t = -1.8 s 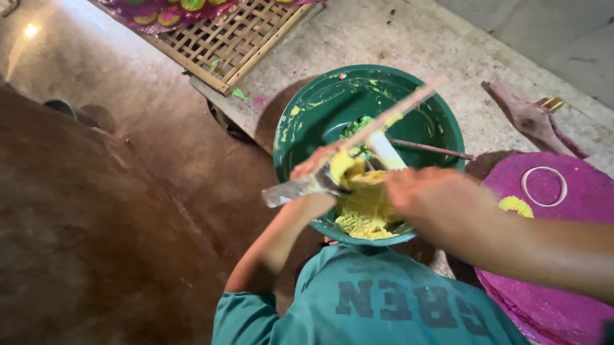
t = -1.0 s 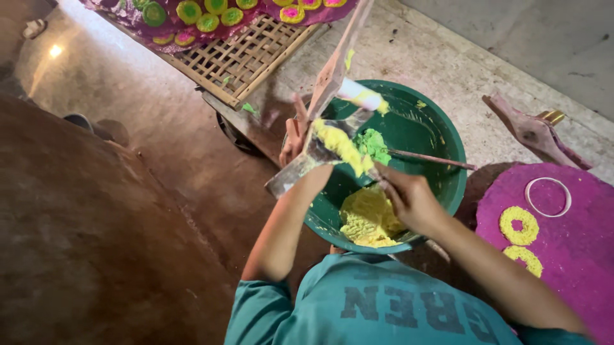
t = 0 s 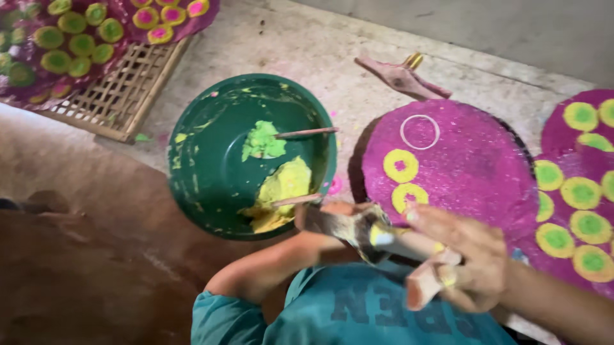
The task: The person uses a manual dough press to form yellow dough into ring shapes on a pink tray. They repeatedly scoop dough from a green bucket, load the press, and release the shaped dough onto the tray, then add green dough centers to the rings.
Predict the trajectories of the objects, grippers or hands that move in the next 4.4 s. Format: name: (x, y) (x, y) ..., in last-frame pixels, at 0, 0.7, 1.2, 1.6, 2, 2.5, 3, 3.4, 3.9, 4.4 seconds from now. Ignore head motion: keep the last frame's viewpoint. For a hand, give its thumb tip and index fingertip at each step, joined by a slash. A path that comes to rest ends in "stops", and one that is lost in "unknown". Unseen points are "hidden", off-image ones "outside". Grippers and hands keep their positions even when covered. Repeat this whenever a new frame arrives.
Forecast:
wooden dough press with brass barrel: (389, 240) (497, 204) (551, 193) (537, 202) (537, 202) outside (567, 205) (459, 203) (442, 165) (436, 151)
left hand: (378, 260)/(386, 234) (393, 161)/(391, 140) (388, 137)/(382, 123) (392, 187)/(372, 154) (375, 185)/(366, 160) (366, 173)/(365, 166) (397, 157)/(385, 135) (414, 128)/(452, 113) (378, 108)/(389, 108) (378, 94)/(395, 99)
right hand: (436, 268)/(435, 257) (496, 273)/(493, 248) (529, 257)/(518, 214) (518, 257)/(517, 221) (525, 262)/(502, 226) (573, 255)/(595, 234) (560, 255)/(542, 232) (514, 235)/(488, 250) (472, 182)/(459, 203) (464, 175)/(455, 185)

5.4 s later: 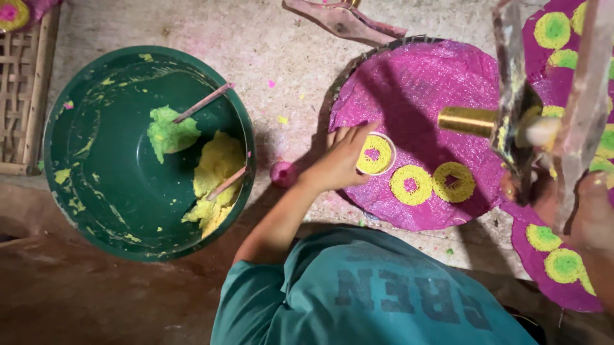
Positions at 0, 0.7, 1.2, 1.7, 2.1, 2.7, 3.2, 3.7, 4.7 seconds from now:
wooden dough press with brass barrel: (535, 129) (424, 118) (398, 89) (387, 83) (404, 65) (551, 86) (443, 197) (349, 329) (136, 210)
wooden spatula with yellow dough: (226, 183) (226, 183) (226, 183) (226, 183) (226, 183) (226, 183) (226, 183) (226, 183) (205, 166)
white plastic ring: (374, 153) (372, 109) (372, 109) (372, 109) (372, 109) (386, 104) (418, 66) stops
left hand: (370, 178)/(377, 119) (332, 33)/(381, 30) (307, 37)/(329, 49) (294, 25)/(317, 38) (319, 24)/(346, 21) (394, 128)/(371, 72) (446, 193)/(484, 167) (362, 280)/(375, 263) (145, 201)/(114, 193)
right hand: (599, 171)/(525, 143) (471, 133)/(447, 155) (429, 101)/(438, 131) (415, 100)/(413, 114) (440, 85)/(450, 87) (585, 136)/(526, 130) (500, 250)/(520, 203) outside/(400, 303) (243, 160)/(227, 152)

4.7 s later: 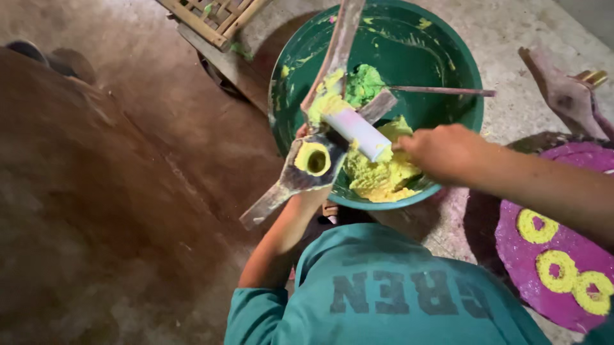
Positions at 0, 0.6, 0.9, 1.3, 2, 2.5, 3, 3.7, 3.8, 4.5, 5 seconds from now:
wooden dough press with brass barrel: (324, 144) (323, 132) (325, 130) (360, 155) (342, 138) (352, 138) (341, 119) (346, 110) (363, 120) (359, 145) (337, 122)
wooden spatula with yellow dough: (395, 149) (408, 182) (463, 193) (393, 172) (412, 170) (396, 153) (382, 117) (414, 154) (435, 153) (384, 157) (391, 134)
left hand: (340, 142)/(318, 118) (344, 135)/(320, 110) (338, 133)/(315, 105) (381, 172)/(380, 134) (349, 151)/(344, 116) (361, 152)/(359, 111) (348, 121)/(325, 89) (350, 119)/(315, 68) (364, 123)/(341, 76) (368, 165)/(366, 117) (349, 127)/(326, 94)
right hand: (425, 166)/(409, 149) (444, 199)/(410, 177) (484, 202)/(454, 187) (424, 183)/(416, 167) (500, 212)/(475, 173) (441, 175)/(428, 151) (423, 174)/(410, 127) (441, 177)/(430, 154) (461, 167)/(445, 152) (431, 177)/(433, 169) (421, 178)/(406, 128)

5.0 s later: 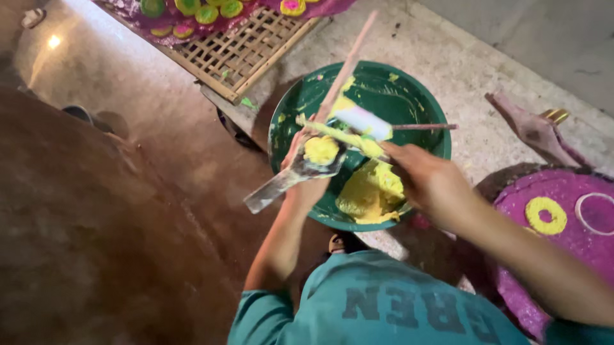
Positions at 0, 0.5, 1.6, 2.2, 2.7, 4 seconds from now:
wooden dough press with brass barrel: (324, 144) (324, 130) (582, 335) outside outside (577, 304)
wooden spatula with yellow dough: (365, 145) (368, 164) (422, 185) stops
round pink tray: (571, 254) (571, 254) (571, 254) (538, 246) (541, 251) (588, 257)
left hand: (335, 147)/(314, 121) (332, 138)/(319, 114) (558, 341)/(557, 307) (557, 156)/(553, 140) (459, 225)/(463, 221) outside
right hand: (392, 178)/(373, 137) (386, 177)/(375, 156) outside outside outside outside

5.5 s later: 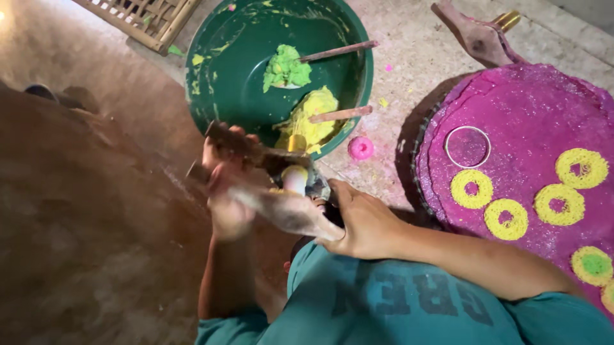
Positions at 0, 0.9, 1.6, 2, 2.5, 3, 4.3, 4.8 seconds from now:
wooden dough press with brass barrel: (288, 190) (460, 197) (563, 194) (530, 175) (544, 152) (578, 194) (613, 252) (591, 178)
left hand: (223, 170)/(223, 122) (357, 58)/(478, 42) (520, 92)/(550, 84) (479, 74)/(491, 81) (492, 57)/(517, 63) (519, 101)/(549, 102) outside (539, 78)/(555, 97)
right hand: (322, 244)/(331, 179) (553, 233)/(469, 220) outside/(576, 248) (571, 217)/(538, 234) (574, 198)/(546, 188) outside/(586, 236) outside/(586, 298) outside/(586, 242)

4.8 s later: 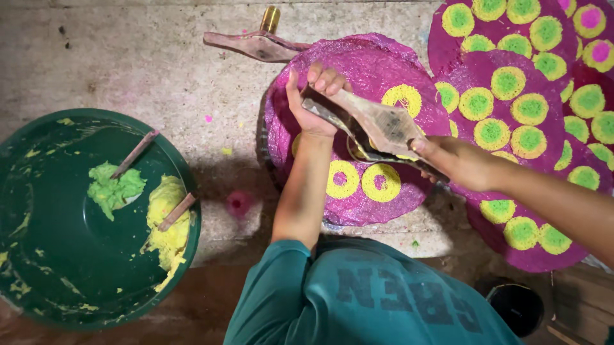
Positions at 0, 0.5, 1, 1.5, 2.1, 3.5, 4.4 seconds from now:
wooden dough press with brass barrel: (382, 127) (381, 116) (405, 127) (494, 117) (407, 112) (378, 94) (541, 153)
white plastic ring: (366, 146) (366, 146) (366, 146) (374, 142) (336, 119) (336, 119) (369, 76)
left hand: (290, 74)/(310, 83) (298, 59)/(314, 73) (330, 82)/(347, 84) (368, 169)/(374, 107) (297, 63)/(347, 52) (287, 70)/(319, 63) (392, 132)/(414, 48)
right hand: (418, 141)/(421, 169) (412, 133)/(417, 136) (444, 145)/(451, 136) (548, 149)/(494, 149) (447, 128)/(433, 161) (421, 96)/(427, 117) (535, 195)/(503, 199)

